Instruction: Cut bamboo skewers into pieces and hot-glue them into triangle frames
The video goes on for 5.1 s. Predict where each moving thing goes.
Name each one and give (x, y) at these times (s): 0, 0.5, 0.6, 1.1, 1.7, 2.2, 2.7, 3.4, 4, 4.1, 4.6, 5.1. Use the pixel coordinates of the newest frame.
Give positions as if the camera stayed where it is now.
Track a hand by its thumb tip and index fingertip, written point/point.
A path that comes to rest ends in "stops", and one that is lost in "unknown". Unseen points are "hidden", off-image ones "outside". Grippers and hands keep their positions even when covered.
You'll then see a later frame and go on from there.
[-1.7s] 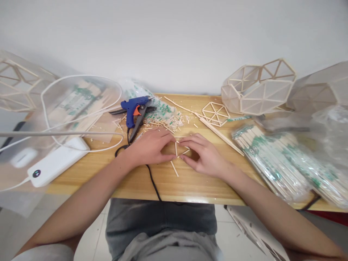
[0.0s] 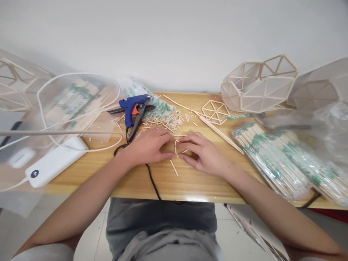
left hand: (175, 154)/(174, 143) (175, 153)/(174, 143) (175, 153)/(175, 144) (175, 153)/(174, 143) (175, 153)/(174, 143) (175, 153)/(174, 144) (173, 150)/(172, 142) (174, 152)/(172, 144) (174, 152)/(173, 144) (174, 152)/(173, 144) (125, 105)/(117, 111) (135, 108)/(127, 117)
right hand: (181, 156)/(177, 152) (181, 156)/(175, 147) (181, 155)/(174, 143) (181, 154)/(177, 140) (181, 154)/(177, 145) (182, 156)/(175, 152) stops

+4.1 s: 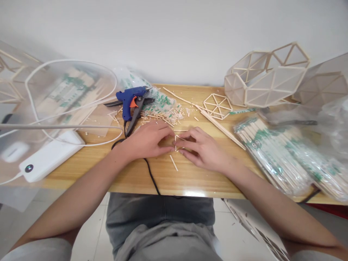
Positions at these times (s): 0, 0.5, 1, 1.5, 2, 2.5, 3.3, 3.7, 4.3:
blue hot glue gun: (129, 95) (129, 95) (129, 95) (132, 94) (154, 119) stops
left hand: (174, 147)/(173, 139) (122, 97)/(113, 104) (133, 101)/(124, 110) (139, 103)/(140, 109) (160, 125)/(149, 133) (162, 126)/(149, 132) (162, 124)/(159, 126) (162, 124)/(159, 125) (162, 125)/(155, 129)

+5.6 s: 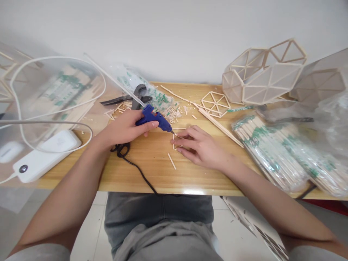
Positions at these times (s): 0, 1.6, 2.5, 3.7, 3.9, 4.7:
blue hot glue gun: (152, 117) hidden (150, 159) (155, 166) stops

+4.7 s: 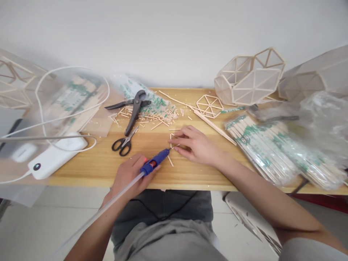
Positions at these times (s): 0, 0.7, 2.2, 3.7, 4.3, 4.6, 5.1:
blue hot glue gun: (153, 163) (156, 166) (153, 162) (158, 165) (130, 145) (140, 115) (131, 89)
left hand: (156, 166)/(147, 169) (154, 168)/(152, 168) (157, 164)/(147, 170) (160, 168)/(153, 171) (138, 148)/(136, 154) (147, 118)/(143, 132) (140, 90)/(134, 105)

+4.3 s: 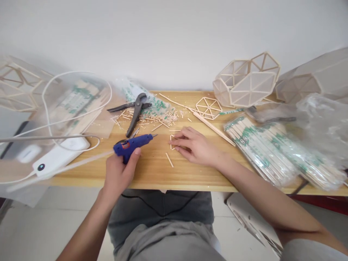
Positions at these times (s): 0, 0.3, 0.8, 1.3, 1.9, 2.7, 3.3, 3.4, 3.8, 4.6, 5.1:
blue hot glue gun: (130, 146) (141, 117) (132, 93) (129, 100) (128, 98) stops
left hand: (138, 149)/(137, 155) (148, 119)/(144, 134) (141, 93)/(135, 108) (133, 102)/(129, 114) (128, 101)/(127, 113) (124, 98)/(126, 112) (145, 113)/(144, 117) (156, 125)/(155, 128) (166, 142)/(168, 144) stops
right hand: (176, 148)/(169, 146) (176, 148)/(169, 146) (177, 148)/(168, 146) (177, 148)/(167, 145) (177, 148)/(167, 145) (177, 148)/(167, 145) (177, 148)/(167, 145) (177, 148)/(168, 145) (177, 148)/(169, 146) (177, 147)/(171, 137) (177, 147)/(171, 137)

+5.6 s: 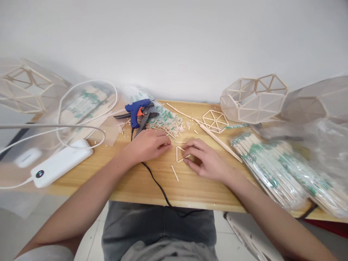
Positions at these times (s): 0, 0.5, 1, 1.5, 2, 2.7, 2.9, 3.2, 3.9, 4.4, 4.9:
left hand: (170, 145)/(167, 146) (169, 141)/(168, 143) (169, 140)/(167, 141) (169, 140)/(168, 141) (168, 140)/(167, 141) (167, 142)/(168, 143) (166, 141)/(168, 142) (166, 142)/(168, 143) (172, 154)/(173, 155) (172, 151)/(173, 152) (173, 160)/(175, 150)
right hand: (186, 160)/(183, 159) (185, 159)/(184, 161) (186, 157)/(184, 159) (185, 158)/(183, 157) (189, 153)/(183, 153) (189, 151)/(185, 151) (190, 151)/(186, 151) (190, 150)/(186, 150) (189, 150)/(184, 151) (186, 158)/(182, 155) (184, 160)/(180, 157)

